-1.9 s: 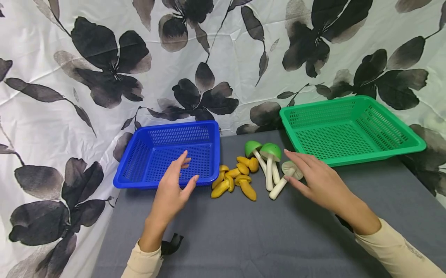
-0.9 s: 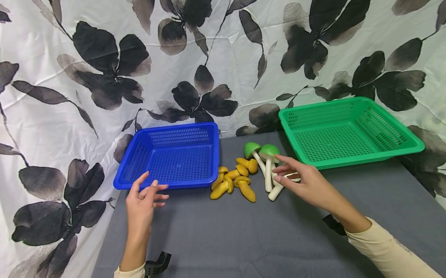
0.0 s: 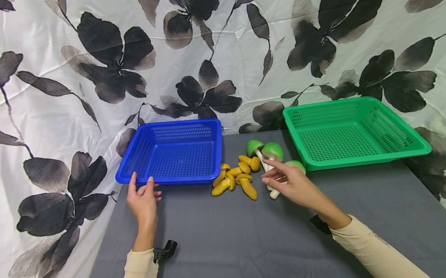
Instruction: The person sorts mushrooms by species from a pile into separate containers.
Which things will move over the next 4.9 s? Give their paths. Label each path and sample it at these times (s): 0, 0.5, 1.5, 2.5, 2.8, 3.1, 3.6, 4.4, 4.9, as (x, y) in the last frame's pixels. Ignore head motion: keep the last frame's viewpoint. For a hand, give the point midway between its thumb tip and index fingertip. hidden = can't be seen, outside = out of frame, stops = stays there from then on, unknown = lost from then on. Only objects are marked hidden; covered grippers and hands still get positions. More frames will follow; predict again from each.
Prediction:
yellow toy mushroom: (247, 187) (247, 187) (247, 187) (248, 189) (249, 188) (247, 186) (245, 180) (236, 168) (228, 163)
right hand: (268, 171) (260, 174) (252, 181) (252, 185) (252, 183) (251, 181) (250, 174) (241, 162) (233, 158)

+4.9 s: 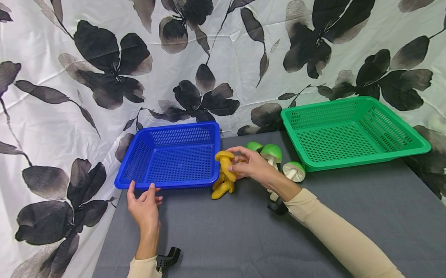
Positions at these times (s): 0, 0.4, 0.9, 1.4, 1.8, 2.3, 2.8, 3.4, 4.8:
yellow toy mushroom: (226, 165) (219, 160) (211, 151) (204, 148) (202, 145) (164, 178) stops
right hand: (231, 160) (224, 155) (216, 146) (209, 143) (207, 140) (211, 136) (226, 143) (236, 158) (235, 177)

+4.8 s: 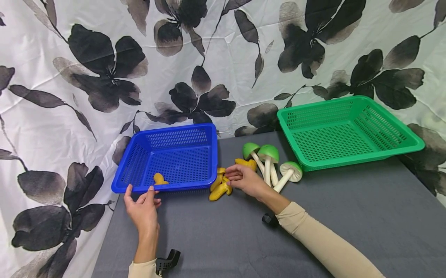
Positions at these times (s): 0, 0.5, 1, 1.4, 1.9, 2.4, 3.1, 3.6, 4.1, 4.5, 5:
yellow toy mushroom: (220, 190) (220, 193) (227, 200) (228, 201) (233, 200) (235, 199) (234, 188) (232, 175) (227, 163) (221, 155) (214, 150)
right hand: (232, 178) (229, 184) (226, 192) (227, 198) (231, 195) (234, 194) (234, 180) (233, 166) (229, 154) (224, 146) (217, 141)

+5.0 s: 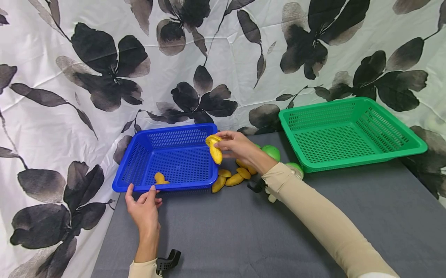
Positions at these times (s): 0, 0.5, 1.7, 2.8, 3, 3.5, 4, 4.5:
yellow toy mushroom: (215, 150) (209, 145) (205, 165) stops
yellow toy mushroom: (220, 181) (220, 181) (220, 181) (219, 187) (219, 188) (218, 193) (217, 197) (223, 191)
right hand: (219, 141) (213, 136) (229, 147) (229, 172) (227, 177) (225, 184) (223, 190) (226, 184)

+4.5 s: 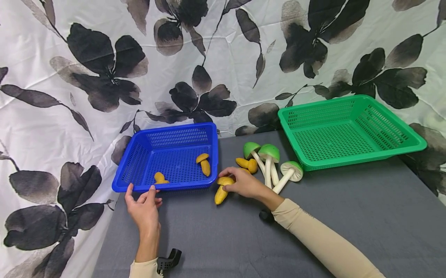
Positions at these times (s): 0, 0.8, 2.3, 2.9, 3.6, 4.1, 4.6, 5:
yellow toy mushroom: (223, 191) (228, 185) (227, 162) (219, 156) (211, 148) (205, 146) (202, 139) (176, 149)
right hand: (225, 183) (230, 176) (230, 152) (224, 145) (215, 138) (208, 136) (207, 131) (209, 129)

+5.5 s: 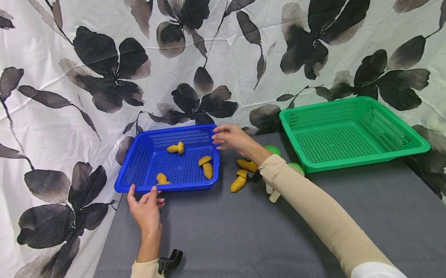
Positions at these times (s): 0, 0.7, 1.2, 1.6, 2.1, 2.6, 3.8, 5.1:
yellow toy mushroom: (240, 181) (240, 181) (240, 181) (240, 181) (235, 186) (232, 188) (236, 189) (236, 177)
right hand: (219, 134) (231, 147) (240, 160) (243, 167) (241, 174) (239, 182) (239, 180) (239, 166)

